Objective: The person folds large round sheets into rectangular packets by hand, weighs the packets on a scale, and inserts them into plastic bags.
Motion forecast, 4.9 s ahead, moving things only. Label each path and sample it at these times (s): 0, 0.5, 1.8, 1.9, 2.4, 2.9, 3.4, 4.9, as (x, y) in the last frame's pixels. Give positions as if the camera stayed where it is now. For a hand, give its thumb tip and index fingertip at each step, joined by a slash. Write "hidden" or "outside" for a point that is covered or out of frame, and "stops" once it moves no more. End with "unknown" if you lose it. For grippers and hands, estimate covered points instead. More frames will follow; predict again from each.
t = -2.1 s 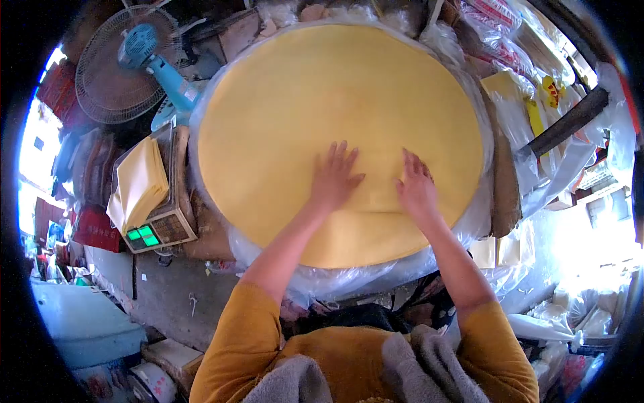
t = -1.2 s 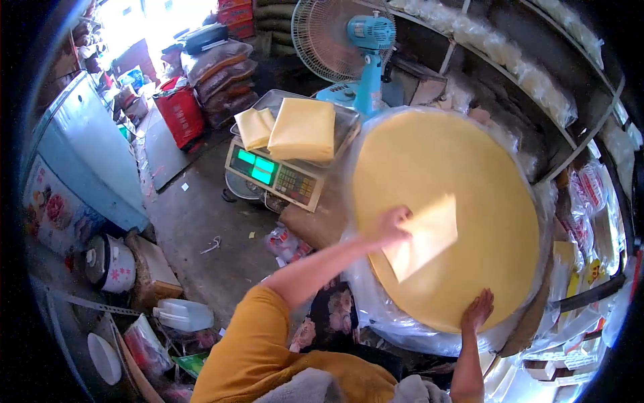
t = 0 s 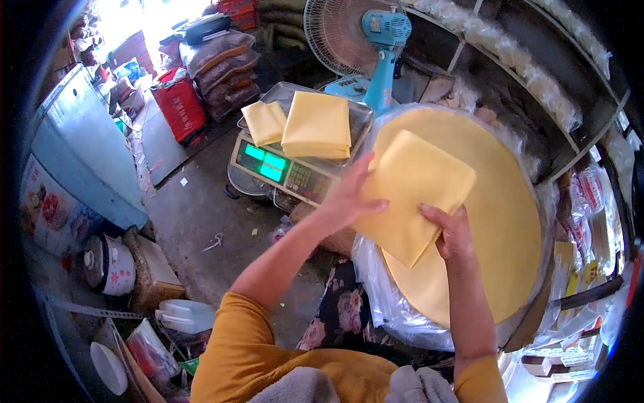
yellow tofu skin sheet: (415, 196) (316, 116) stops
yellow tofu skin sheet: (488, 222) (488, 222) (488, 222) (488, 222) (464, 244) (460, 241) (464, 242) (464, 236)
left hand: (386, 203)/(375, 157) (303, 121)/(296, 102) (420, 252)/(431, 230) (420, 274)/(432, 259) (392, 308)/(403, 306) (398, 311)/(409, 308) (426, 304)/(422, 302) (421, 300)/(417, 302)
right hand: (425, 205)/(430, 184) (427, 233)/(426, 220) (513, 381)/(514, 371) (527, 322)/(525, 323) (421, 306)/(426, 300) (422, 304)/(425, 299) (441, 293)/(441, 290) (446, 274)/(446, 268)

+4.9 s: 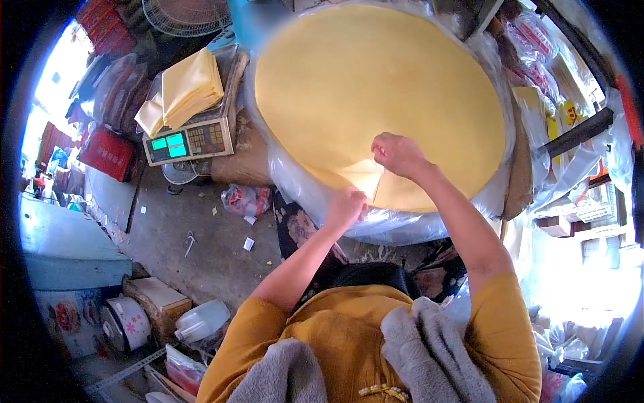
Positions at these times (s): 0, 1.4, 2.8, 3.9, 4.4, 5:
yellow tofu skin sheet: (380, 106) (357, 71) (418, 5) (562, 153) (578, 78) (502, 0)
left hand: (365, 193)/(364, 198) (313, 133)/(300, 115) (348, 61)/(337, 50) outside (446, 51)/(444, 22) outside
right hand: (376, 154)/(376, 148) (325, 92)/(325, 92) outside unknown

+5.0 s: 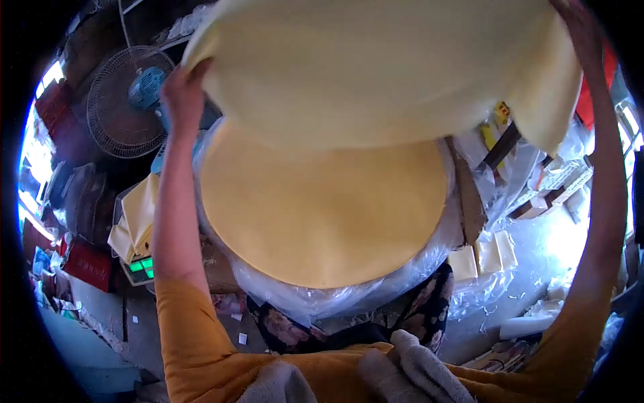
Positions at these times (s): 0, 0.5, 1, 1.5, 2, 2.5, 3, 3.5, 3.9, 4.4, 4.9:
yellow tofu skin sheet: (382, 65) (333, 176) (331, 174) (328, 170) (331, 164) (330, 169) (329, 192) (328, 183) (345, 191) (340, 207) (339, 196)
left hand: (211, 64)/(200, 66) (245, 235)/(251, 229) (246, 216)/(246, 212) (312, 222)/(305, 202) (241, 186)/(238, 172) (251, 163)/(253, 150) (234, 174)/(237, 166) (303, 175)/(294, 157) (310, 212)/(311, 191) (317, 253)/(328, 238) (317, 248)/(313, 250)
right hand: (564, 24)/(563, 12) (439, 203)/(432, 199) (415, 222)/(416, 222) (387, 209)/(385, 196) (423, 181)/(420, 166) (420, 164)/(420, 157) (432, 177)/(419, 165) (375, 176)/(370, 163) (420, 177)/(422, 174) (392, 235)/(376, 223) (385, 235)/(383, 230)

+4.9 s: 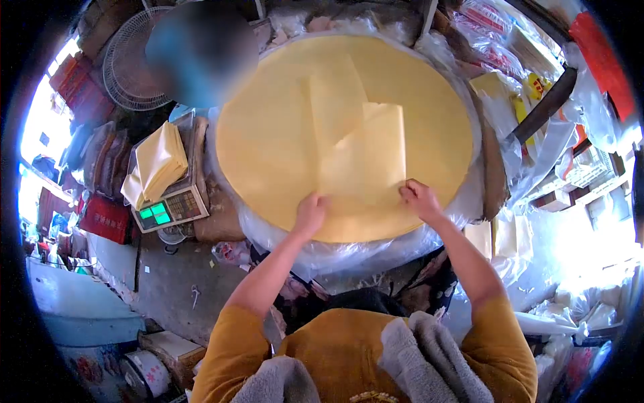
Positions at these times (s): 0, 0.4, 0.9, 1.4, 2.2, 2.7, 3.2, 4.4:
yellow tofu skin sheet: (354, 146) (352, 166) (351, 159) (353, 158) (349, 134) (356, 173) (353, 170) (353, 167)
left hand: (326, 199)/(322, 201) (326, 211)/(320, 210) (328, 210)/(321, 213) (340, 206)/(328, 186) (319, 125)/(314, 124) (329, 180)/(326, 160) (344, 197)/(337, 179) (323, 175)/(313, 167)
right hand: (400, 194)/(398, 188) (387, 198)/(398, 185) (383, 158)/(387, 158) (368, 166)/(375, 147) (371, 119)/(375, 117) (386, 159)/(392, 147) (380, 184)/(372, 168) (387, 170)/(393, 174)

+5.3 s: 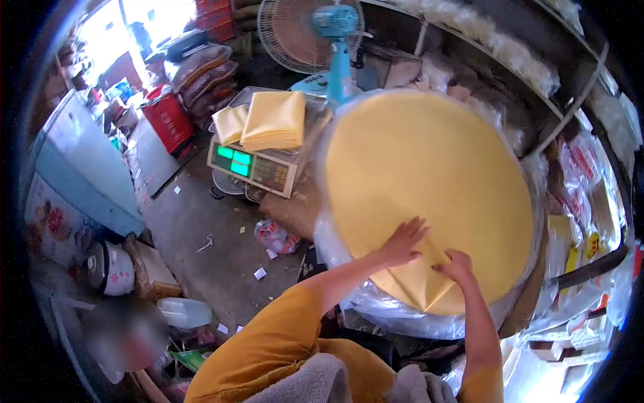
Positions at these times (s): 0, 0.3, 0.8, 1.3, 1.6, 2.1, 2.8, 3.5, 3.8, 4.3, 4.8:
yellow tofu skin sheet: (425, 270) (404, 231) (272, 101) (278, 113) stops
yellow tofu skin sheet: (428, 191) (428, 191) (428, 191) (428, 191) (427, 204) (430, 199) (438, 183) (391, 215) (389, 212) (383, 212) (384, 204)
left hand: (421, 254)/(429, 228) (388, 263)/(376, 232) (253, 111)/(246, 93) (261, 117)/(259, 102) (296, 147)/(297, 126) (360, 247)/(365, 243) (379, 251)/(381, 224) (349, 186)/(350, 180) (335, 173)/(336, 168) (328, 171)/(330, 165) (321, 165)/(324, 159)
right hand: (438, 268)/(444, 255) (426, 247)/(428, 243) (438, 281)/(438, 273) (398, 269)/(399, 262) (370, 270)/(378, 264) (393, 245)/(394, 243) (500, 233)/(497, 220) (435, 237)/(439, 243) (435, 221)/(442, 224) (424, 211)/(432, 219) (442, 180)/(448, 187)

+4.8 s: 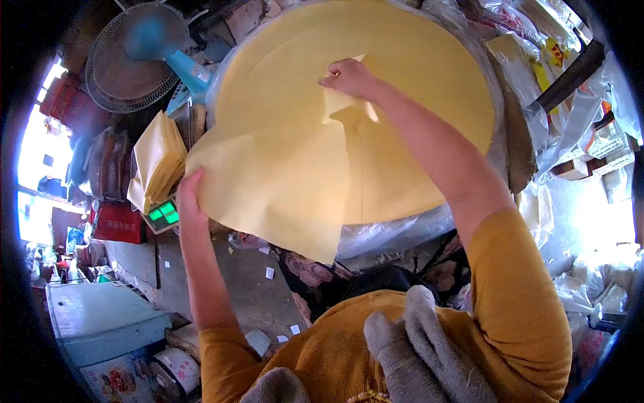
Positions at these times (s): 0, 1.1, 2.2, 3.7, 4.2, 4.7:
yellow tofu skin sheet: (317, 136) (335, 139) (360, 116) (360, 96) (361, 90) (359, 90)
left hand: (201, 171)/(203, 161) (364, 174)/(376, 169) (304, 145)/(294, 124) (337, 152)/(332, 132) (286, 151)/(262, 128) (263, 141)/(256, 140)
right hand: (323, 84)/(338, 84) (360, 215)/(370, 186) (502, 168)/(497, 169) (446, 147)/(446, 139) (425, 154)/(440, 136) (438, 137)/(448, 135)

